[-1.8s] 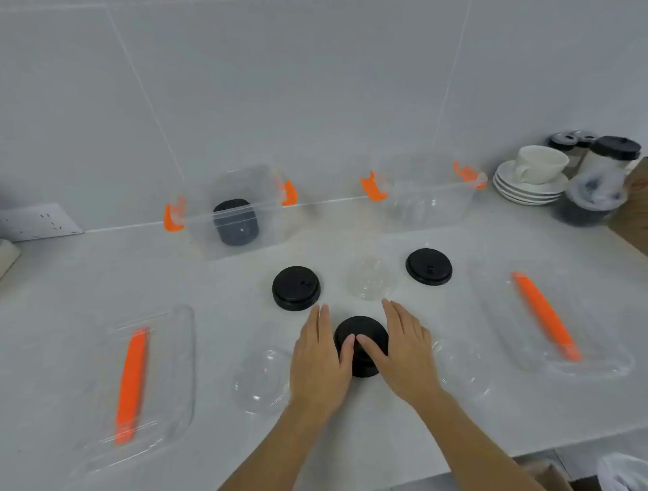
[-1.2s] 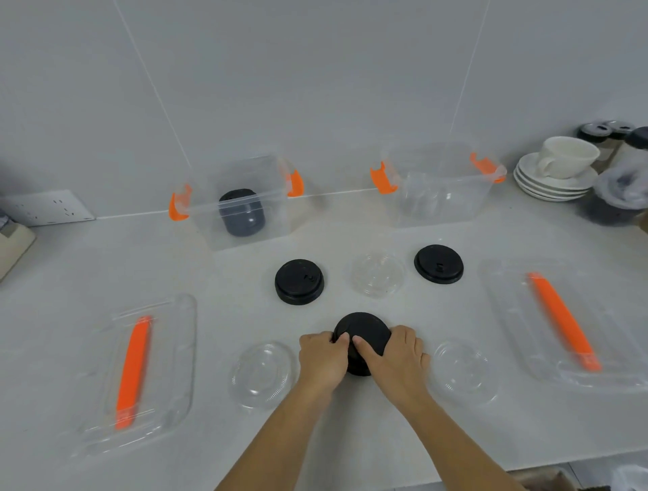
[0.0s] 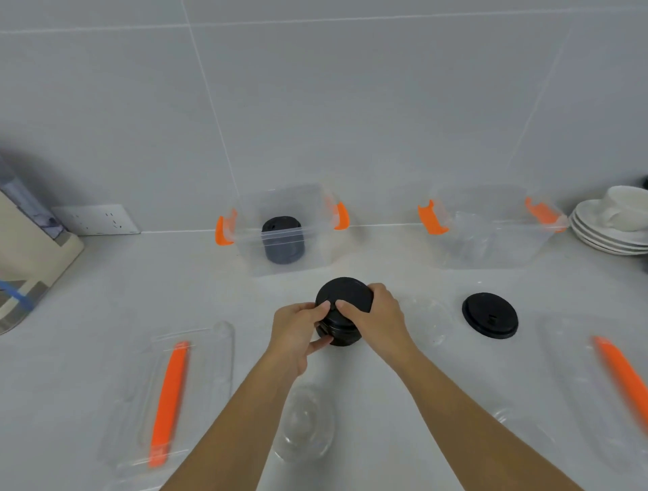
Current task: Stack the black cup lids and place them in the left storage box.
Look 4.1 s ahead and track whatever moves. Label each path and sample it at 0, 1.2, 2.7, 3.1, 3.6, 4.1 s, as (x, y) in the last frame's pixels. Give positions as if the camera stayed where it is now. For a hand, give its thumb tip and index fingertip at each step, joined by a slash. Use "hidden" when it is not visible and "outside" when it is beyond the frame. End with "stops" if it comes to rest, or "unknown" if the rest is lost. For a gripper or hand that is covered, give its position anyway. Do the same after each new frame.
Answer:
black cup lid: (344, 302) (335, 311) (494, 274) (502, 291) (497, 302) (495, 301)
black cup lid: (343, 334) (329, 329) (503, 294) (515, 308) (510, 316) (510, 315)
black cup lid: (490, 315) (490, 315) (490, 315) (490, 315) (495, 329) (494, 329)
left hand: (329, 305)/(328, 308) (328, 307)/(330, 310) (487, 269)/(472, 274) (498, 286)/(484, 290) (497, 294)/(483, 297) (498, 293)/(488, 294)
right hand: (337, 300)/(359, 289) (322, 309)/(350, 312) (490, 270)/(501, 266) (500, 286)/(507, 285) (495, 295)/(503, 288) (490, 297)/(493, 289)

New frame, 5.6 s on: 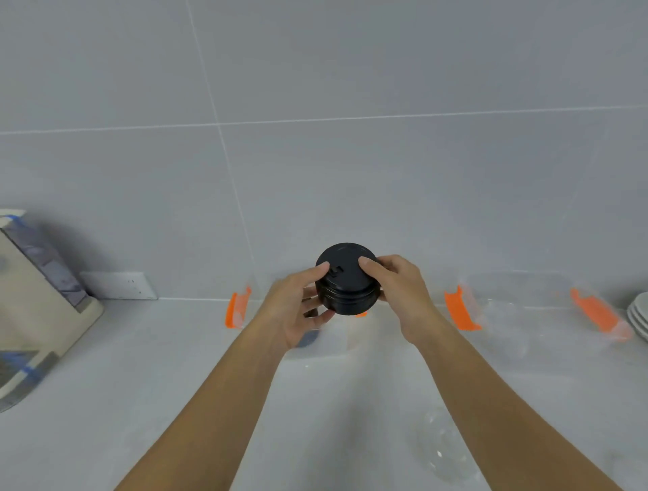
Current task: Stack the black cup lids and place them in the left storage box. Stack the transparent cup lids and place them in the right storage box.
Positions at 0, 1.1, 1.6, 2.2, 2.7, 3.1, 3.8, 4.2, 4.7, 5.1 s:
black cup lid: (347, 268) (289, 284) (287, 288) stops
black cup lid: (347, 297) (290, 304) (289, 306) hidden hidden hidden hidden hidden hidden hidden
black cup lid: (348, 307) (288, 310) (289, 312) hidden hidden hidden hidden hidden hidden hidden
left hand: (330, 270)/(331, 276) (275, 282)/(280, 286) (277, 279)/(280, 290) (268, 242)/(250, 225) (273, 370)/(258, 304) outside/(270, 432) outside outside outside outside
right hand: (358, 257)/(362, 262) (295, 277)/(303, 289) (295, 277)/(310, 280) (284, 249)/(320, 219) (268, 389)/(312, 299) outside/(331, 440) outside outside outside outside

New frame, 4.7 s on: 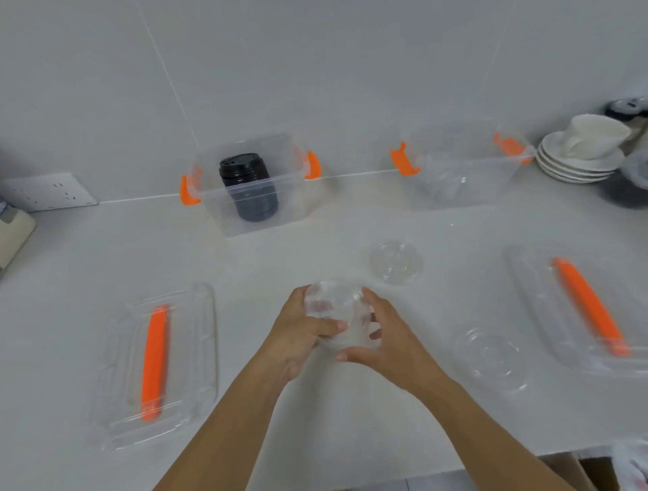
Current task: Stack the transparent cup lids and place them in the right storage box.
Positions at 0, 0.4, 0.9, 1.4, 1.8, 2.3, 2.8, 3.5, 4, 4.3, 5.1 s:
transparent cup lid: (338, 314) (427, 298) (496, 341) (494, 358) (485, 356) (424, 298) (406, 214) (399, 254) (395, 258) (392, 253) (388, 186)
transparent cup lid: (491, 359) (491, 359) (491, 359) (491, 359) (487, 361) (424, 303) (404, 219) (398, 255) (395, 258) (392, 254) (387, 186)
transparent cup lid: (396, 261) (396, 261) (396, 261) (396, 261) (396, 261) (396, 261) (396, 261) (396, 261) (395, 262) (391, 257) (386, 190)
left hand: (350, 327)/(341, 292) (446, 320)/(423, 276) (486, 321)/(485, 334) (485, 343)/(465, 344) (486, 362)/(462, 342) (422, 302)/(404, 285) (391, 212)/(383, 202) (378, 249)/(385, 244) (377, 253)/(384, 243) (379, 251)/(380, 248) (375, 180)/(371, 180)
right hand: (332, 353)/(354, 286) (455, 295)/(461, 277) (529, 341)/(535, 325) (524, 358)/(551, 352) (503, 358)/(525, 362) (434, 289)/(456, 284) (414, 202)/(435, 199) (400, 245)/(423, 257) (398, 249)/(411, 259) (394, 242)/(411, 246) (392, 172)/(405, 178)

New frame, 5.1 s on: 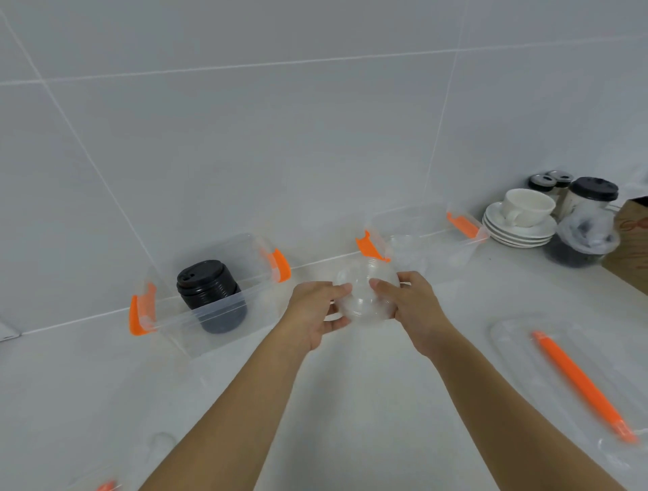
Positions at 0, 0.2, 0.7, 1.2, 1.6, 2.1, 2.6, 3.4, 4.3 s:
transparent cup lid: (366, 289) (374, 256) (414, 197) (415, 229) (408, 239) (411, 243) (408, 244) (409, 250) (409, 244)
transparent cup lid: (366, 293) (374, 260) (416, 200) hidden hidden hidden hidden hidden hidden
transparent cup lid: (366, 298) (374, 265) (415, 205) hidden hidden hidden hidden hidden hidden
left hand: (353, 290)/(349, 290) (364, 253)/(359, 255) (403, 196)/(397, 197) (409, 201)/(395, 214) (406, 215)/(393, 234) (410, 215)/(396, 227) (405, 211)/(392, 226) (408, 208)/(379, 229) (397, 220)/(395, 239)
right hand: (369, 280)/(382, 279) (381, 245)/(390, 244) (417, 187)/(425, 191) (415, 211)/(421, 215) (411, 225)/(414, 228) (416, 235)/(417, 236) (415, 233)/(421, 236) (417, 233)/(421, 233) (414, 230)/(414, 230)

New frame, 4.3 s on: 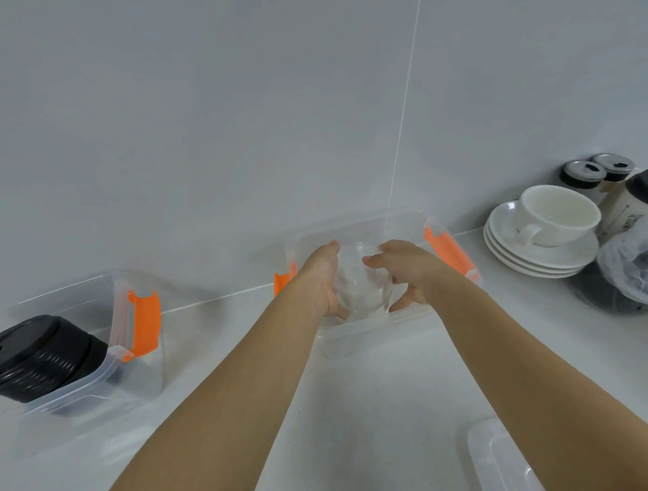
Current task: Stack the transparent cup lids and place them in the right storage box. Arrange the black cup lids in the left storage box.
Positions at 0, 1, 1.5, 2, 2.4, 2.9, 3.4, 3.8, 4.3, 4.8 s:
left hand: (340, 244)/(343, 267) (353, 268)/(341, 275) (362, 252)/(353, 273) (346, 239)/(340, 262) (319, 172)/(304, 194) outside outside outside outside/(3, 332) (10, 340)/(23, 345)
right hand: (363, 262)/(370, 256) (375, 261)/(373, 280) (365, 263)/(362, 255) (362, 246)/(369, 239) (358, 197)/(378, 170) (91, 228)/(153, 79) outside outside outside/(93, 317) (29, 342)/(73, 352)

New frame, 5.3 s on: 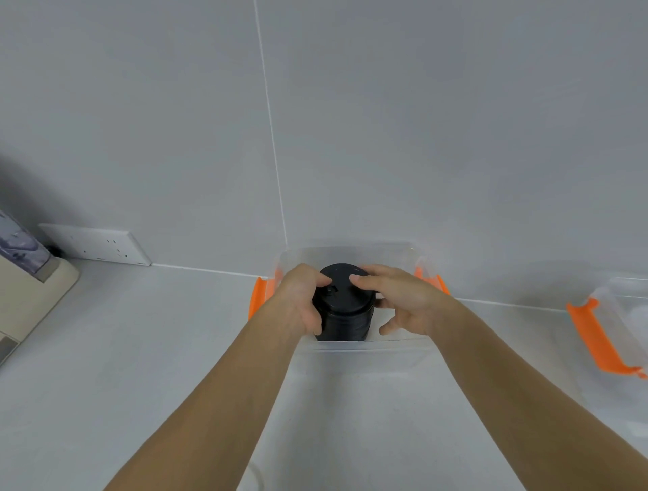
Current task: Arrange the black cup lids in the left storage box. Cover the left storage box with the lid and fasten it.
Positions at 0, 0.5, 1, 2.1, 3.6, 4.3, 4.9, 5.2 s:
clear box lid with orange handle: (233, 469) (233, 469) (233, 469) (233, 469) (329, 289) (354, 241) (353, 264) (352, 267)
left hand: (333, 288)/(341, 285) (324, 292)/(328, 283) (327, 253)/(312, 256) outside outside (260, 271)/(259, 255) (284, 289)/(272, 280) (284, 309)/(295, 306)
right hand: (351, 280)/(348, 275) (347, 283)/(349, 271) (359, 254)/(376, 237) outside/(277, 483) outside/(472, 408) (434, 281)/(444, 253) (417, 290)/(430, 290) (418, 297)/(423, 293)

